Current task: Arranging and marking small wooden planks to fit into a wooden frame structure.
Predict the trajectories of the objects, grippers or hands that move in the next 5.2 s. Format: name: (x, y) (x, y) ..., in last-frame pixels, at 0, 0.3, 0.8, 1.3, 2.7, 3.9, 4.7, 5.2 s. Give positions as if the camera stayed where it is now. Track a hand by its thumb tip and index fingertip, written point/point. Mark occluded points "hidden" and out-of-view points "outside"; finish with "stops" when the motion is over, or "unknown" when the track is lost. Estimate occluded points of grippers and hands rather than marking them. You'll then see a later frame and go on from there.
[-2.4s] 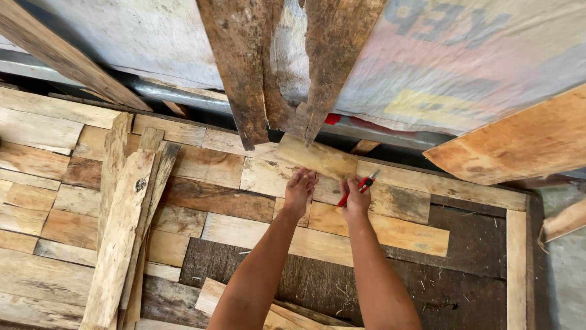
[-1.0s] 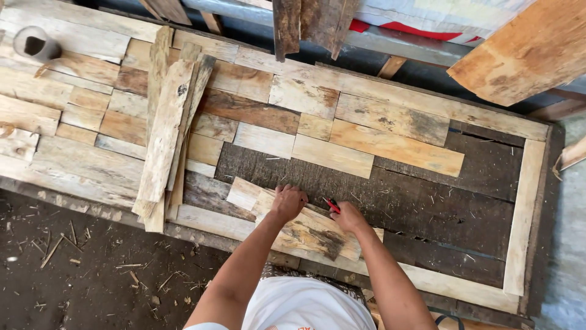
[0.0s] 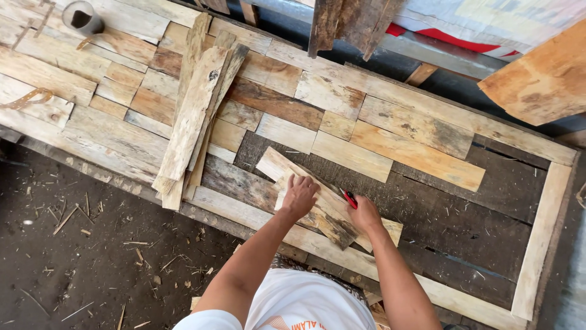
red utility knife: (350, 199) (360, 193) (368, 189) (359, 196) (224, 133) (267, 154) (294, 174) (355, 220)
pale plank with a dark knot: (193, 114) (193, 114) (193, 114) (193, 114) (193, 116) (249, 130) (258, 149) (308, 169)
short yellowish plank with dark stains: (315, 217) (315, 215) (315, 215) (321, 228) stops
pale plank with an orange spot: (313, 194) (326, 185) (331, 187) (324, 198) (328, 212) stops
wide gray-brown weathered plank: hidden hidden hidden hidden hidden (218, 102) (225, 121) (225, 121)
left hand: (315, 201)/(318, 188) (310, 191)/(311, 188) (310, 189)/(309, 190) (318, 194)/(311, 193) (191, 126)/(177, 116) (209, 139)/(211, 128) (254, 156)/(258, 157) (302, 174)/(302, 175)
right hand: (345, 208)/(353, 204) (355, 200)/(360, 200) (366, 193)/(369, 192) (356, 203)/(360, 201) (214, 133)/(216, 135) (259, 147)/(261, 147) (285, 167)/(282, 169) (348, 208)/(342, 210)

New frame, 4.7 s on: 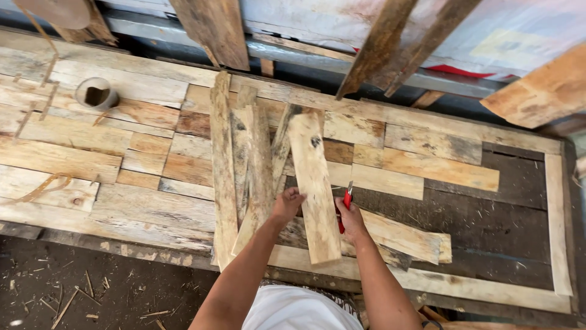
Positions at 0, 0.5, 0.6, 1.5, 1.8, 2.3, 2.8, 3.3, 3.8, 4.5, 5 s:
red utility knife: (346, 204) (409, 233) (419, 235) (458, 234) (456, 234) (471, 234) (473, 232) (482, 230) (467, 232) (473, 224) (489, 227)
pale plank with a dark knot: (314, 188) (365, 197) (385, 207) (417, 217) (410, 213) (417, 203) (427, 204) (465, 190) (424, 170) (429, 199) (436, 198)
left hand: (307, 195)/(308, 195) (352, 202)/(351, 202) (366, 208)/(367, 206) (421, 227)/(419, 199) (418, 232)/(422, 197) (417, 218)/(434, 193) (421, 213)/(441, 193) (455, 211)/(455, 174) (408, 166)/(392, 167) (445, 212)/(436, 217) (454, 223)/(461, 210)
right hand: (336, 199)/(332, 201) (401, 224)/(394, 227) (411, 228)/(405, 229) (450, 223)/(446, 226) (449, 224)/(445, 227) (464, 226)/(460, 224) (463, 225)/(462, 225) (479, 221)/(471, 220) (466, 221)/(455, 220) (464, 219)/(462, 217) (484, 224)/(482, 225)

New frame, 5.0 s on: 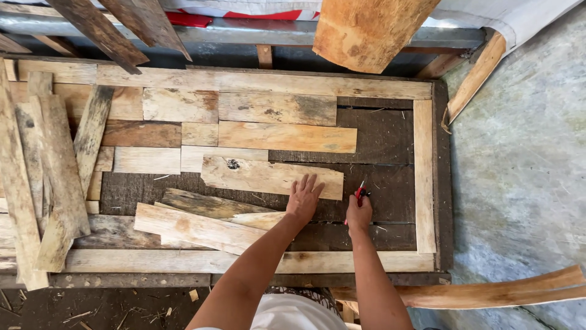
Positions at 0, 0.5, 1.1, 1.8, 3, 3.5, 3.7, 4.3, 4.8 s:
red utility knife: (358, 196) (340, 185) (333, 188) (319, 180) (318, 180) (318, 182) (318, 190) (324, 197) (322, 177)
pale plank with a dark knot: (272, 178) (260, 175) (250, 173) stops
left hand: (313, 199)/(322, 182) (308, 198)/(314, 169) (295, 193)/(310, 176) (296, 190)/(310, 174) (300, 190)/(310, 173) (297, 189)/(310, 172) (292, 189)/(311, 173) (297, 191)/(311, 175) (300, 189)/(311, 173)
right hand: (352, 194)/(354, 194) (333, 191)/(335, 189) (329, 195)/(332, 187) (316, 191)/(325, 175) (312, 195)/(322, 182) (312, 198)/(322, 184) (312, 205)/(322, 191) (320, 207)/(330, 193) (319, 185)/(327, 175)

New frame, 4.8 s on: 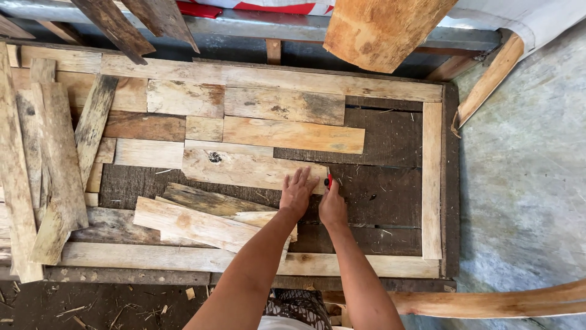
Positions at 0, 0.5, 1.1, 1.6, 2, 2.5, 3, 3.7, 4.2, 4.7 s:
red utility knife: (329, 182) (328, 180) (326, 206) (330, 181) (328, 180) (327, 187) (332, 187) (330, 179) (327, 214) (330, 179)
right hand: (325, 190)/(333, 179) (325, 190)/(333, 179) (322, 223)/(332, 208) (326, 192)/(335, 180) (325, 191)/(334, 179) (326, 201)/(332, 190) (329, 198)/(336, 188) (327, 189)/(333, 181) (325, 227)/(333, 217) (328, 189)/(333, 183)

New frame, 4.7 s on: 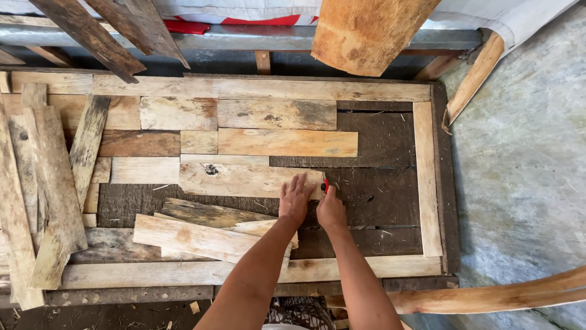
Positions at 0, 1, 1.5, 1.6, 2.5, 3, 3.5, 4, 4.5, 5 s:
red utility knife: (325, 185) (333, 215) (327, 183) (327, 183) (329, 220) (325, 233) (327, 232) (334, 212) (338, 212) (339, 206)
pale plank with a dark knot: (252, 181) (250, 182) (250, 182) (250, 182) (254, 185) (258, 188) (257, 187) (257, 186) (257, 185) (273, 180)
thin wood offcut: hidden (325, 195) (323, 200) (323, 203) (325, 225) hidden hidden hidden hidden hidden
left hand: (304, 199)/(315, 183) (299, 202)/(316, 185) (304, 200)/(314, 185) (303, 200)/(314, 186) (295, 196)/(299, 186) (287, 209)/(289, 199) (286, 217)/(288, 205) (278, 205)/(280, 183) (273, 207)/(280, 173) (289, 199)/(295, 167)
right hand: (323, 195)/(329, 189) (329, 224)/(333, 224) (321, 189)/(328, 182) (321, 190)/(329, 185) (329, 226)/(331, 221) (327, 239)/(331, 234) (325, 237)/(331, 235) (322, 219)/(335, 219) (322, 222)/(337, 220) (323, 214)/(338, 214)

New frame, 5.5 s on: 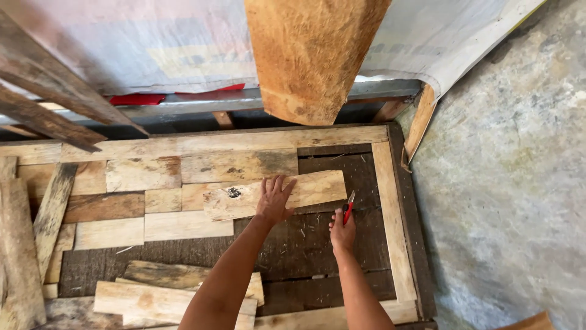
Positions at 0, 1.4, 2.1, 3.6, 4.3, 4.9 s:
red utility knife: (348, 210) (343, 177) (343, 177) (343, 178) (352, 177) (352, 178)
pale plank with a dark knot: (275, 195) (303, 163) stops
left hand: (292, 211)/(293, 179) (315, 184)/(317, 155) (318, 182)/(317, 158) (285, 182)/(277, 157) (285, 178)/(284, 159) (285, 178)/(285, 158)
right hand: (339, 209)/(337, 210) (340, 180)/(347, 170) (340, 181)/(347, 171) (340, 184)/(348, 172) (349, 182)/(359, 170) (349, 182)/(358, 173)

